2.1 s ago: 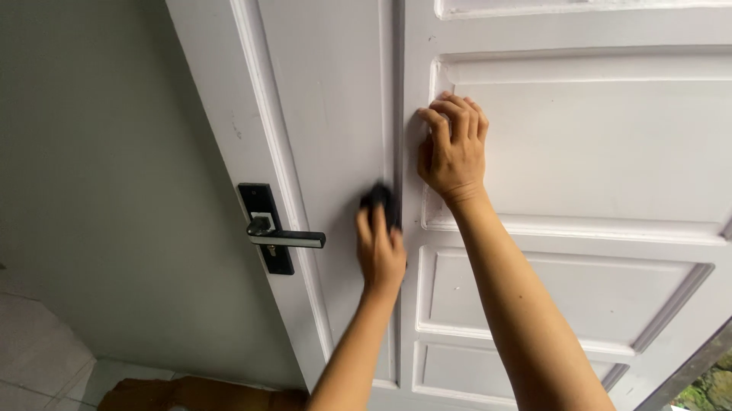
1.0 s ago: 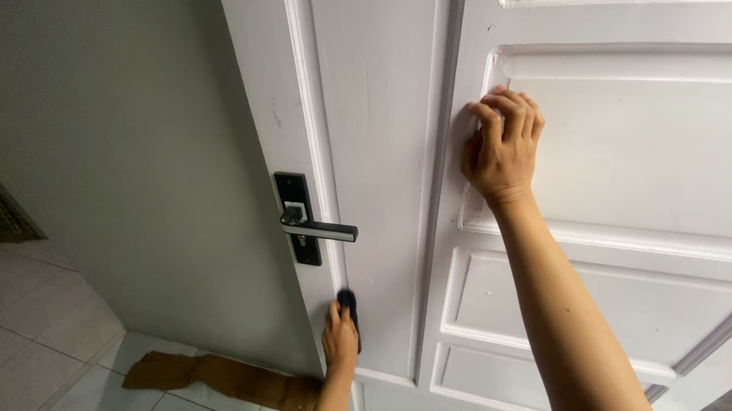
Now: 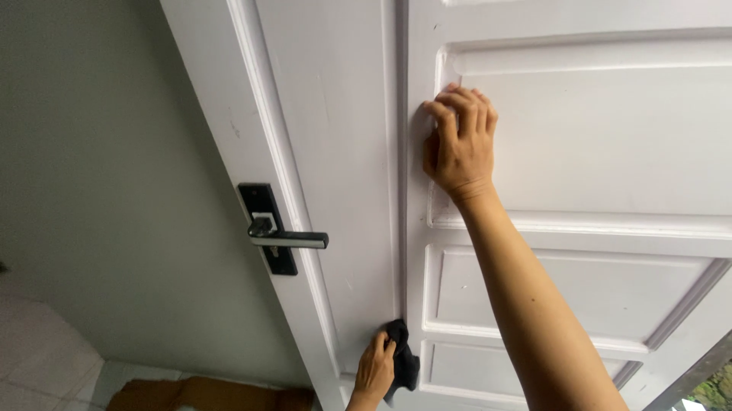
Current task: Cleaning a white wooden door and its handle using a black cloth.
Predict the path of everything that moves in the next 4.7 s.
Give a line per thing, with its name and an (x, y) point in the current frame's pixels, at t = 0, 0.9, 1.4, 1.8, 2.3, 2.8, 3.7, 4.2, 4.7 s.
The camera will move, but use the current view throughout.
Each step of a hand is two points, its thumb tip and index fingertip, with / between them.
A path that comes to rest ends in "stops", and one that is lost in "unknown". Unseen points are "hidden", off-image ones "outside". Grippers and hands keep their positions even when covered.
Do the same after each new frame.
black cloth: (400, 358) (411, 337) (420, 301) (442, 298) (445, 355) (452, 304) (442, 347) (444, 272) (479, 281)
left hand: (388, 348)/(391, 332) (401, 329)/(400, 301) (439, 296)/(454, 282) (428, 301)/(430, 273) (430, 358)/(434, 326) (438, 304)/(448, 278) (437, 355)/(440, 332) (424, 255)/(426, 243) (435, 229)/(436, 194)
right hand: (438, 128)/(431, 102) (445, 123)/(439, 97) (450, 126)/(443, 101) (450, 127)/(443, 101) (454, 128)/(445, 100) (454, 129)/(444, 103) (454, 131)/(447, 104) (437, 295)/(428, 265) (459, 287)/(442, 269)

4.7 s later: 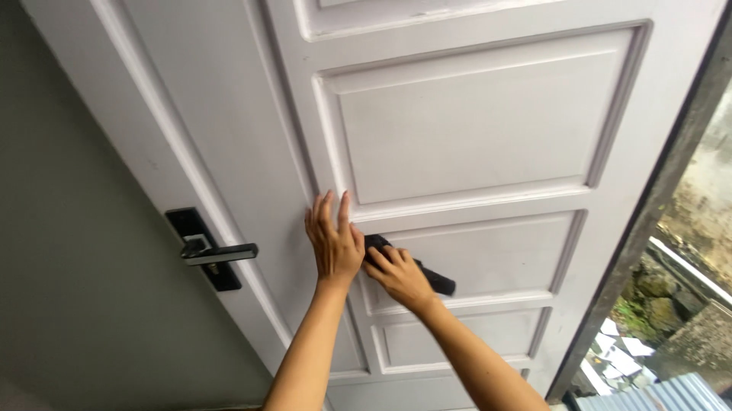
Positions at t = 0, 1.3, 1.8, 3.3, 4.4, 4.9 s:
black cloth: (403, 263) (592, 223) (383, 219) (446, 276) (553, 238) (478, 303)
right hand: (388, 271)/(370, 258) (580, 234)/(591, 211) (390, 242)/(382, 223) (443, 294)/(448, 275) (541, 251)/(560, 233) (469, 319)/(484, 300)

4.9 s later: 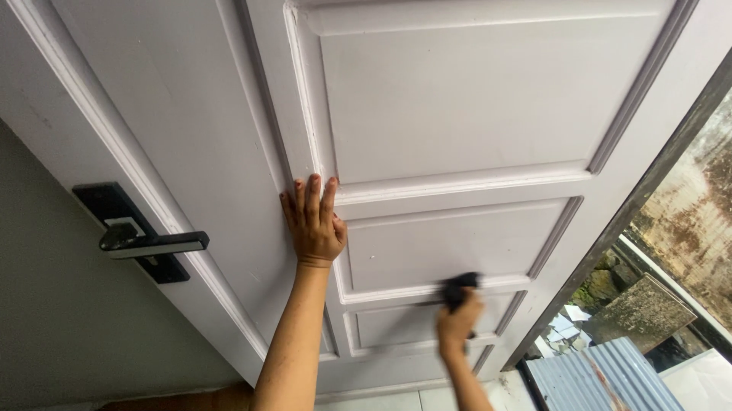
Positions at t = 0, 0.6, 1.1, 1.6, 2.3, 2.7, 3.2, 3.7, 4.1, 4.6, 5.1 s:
black cloth: (459, 292) (494, 292) (393, 241) (549, 253) (403, 127) (524, 79) (469, 57) (453, 77) (375, 143) (569, 194) (420, 212)
right hand: (449, 310)/(465, 289) (494, 306)/(501, 288) (389, 265)/(398, 227) (556, 235)/(579, 213) (406, 144)/(389, 117) (505, 99)/(533, 36) (450, 81)/(446, 40) (413, 101)/(412, 41) (324, 178)/(329, 154) (540, 201)/(544, 183) (382, 230)/(380, 195)

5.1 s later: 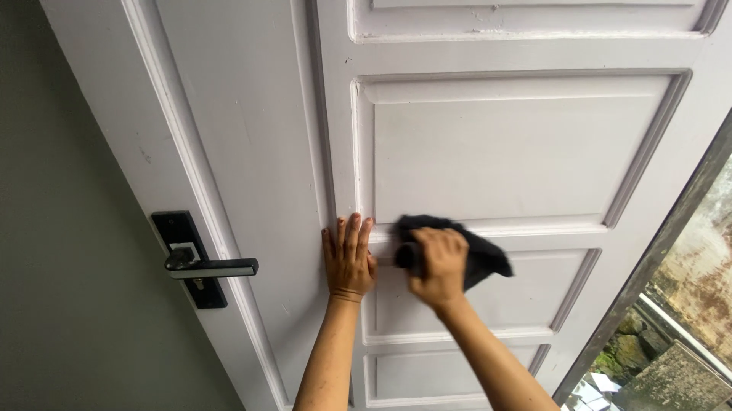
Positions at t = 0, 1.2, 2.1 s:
black cloth: (453, 248) (583, 225) (618, 120)
left hand: (371, 248)/(368, 218) (360, 250)/(355, 219) (358, 247)/(353, 217)
right hand: (417, 262)/(418, 231) (547, 228)/(554, 217) (577, 128)/(602, 84)

